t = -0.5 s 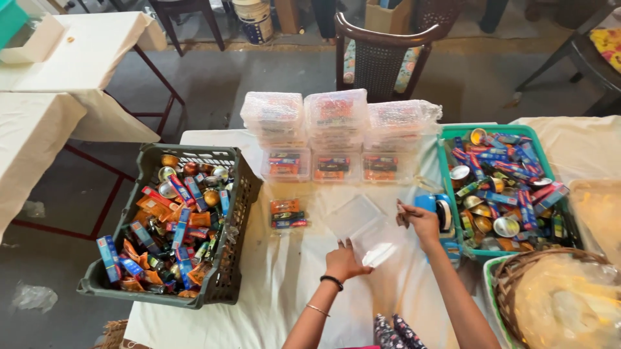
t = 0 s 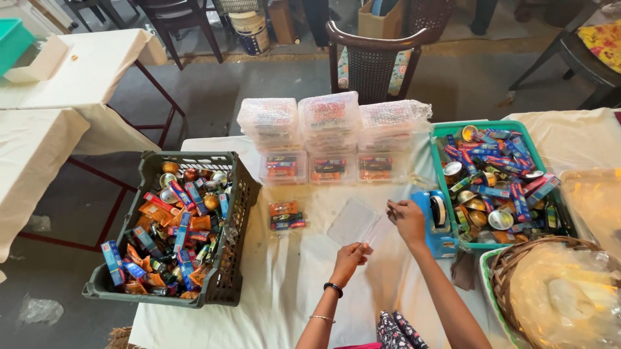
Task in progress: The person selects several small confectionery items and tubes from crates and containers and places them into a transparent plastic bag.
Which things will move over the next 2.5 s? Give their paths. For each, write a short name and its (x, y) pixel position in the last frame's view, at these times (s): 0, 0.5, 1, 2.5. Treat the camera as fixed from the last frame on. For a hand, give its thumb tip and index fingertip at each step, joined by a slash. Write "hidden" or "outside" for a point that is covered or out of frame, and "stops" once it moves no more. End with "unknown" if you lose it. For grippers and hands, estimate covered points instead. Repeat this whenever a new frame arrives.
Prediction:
left hand: (365, 242)/(370, 251) (359, 240)/(367, 249) (360, 239)/(368, 249) (370, 228)/(369, 234)
right hand: (394, 208)/(389, 201) (383, 216)/(382, 205) (369, 244)/(367, 234) (379, 219)/(377, 216)

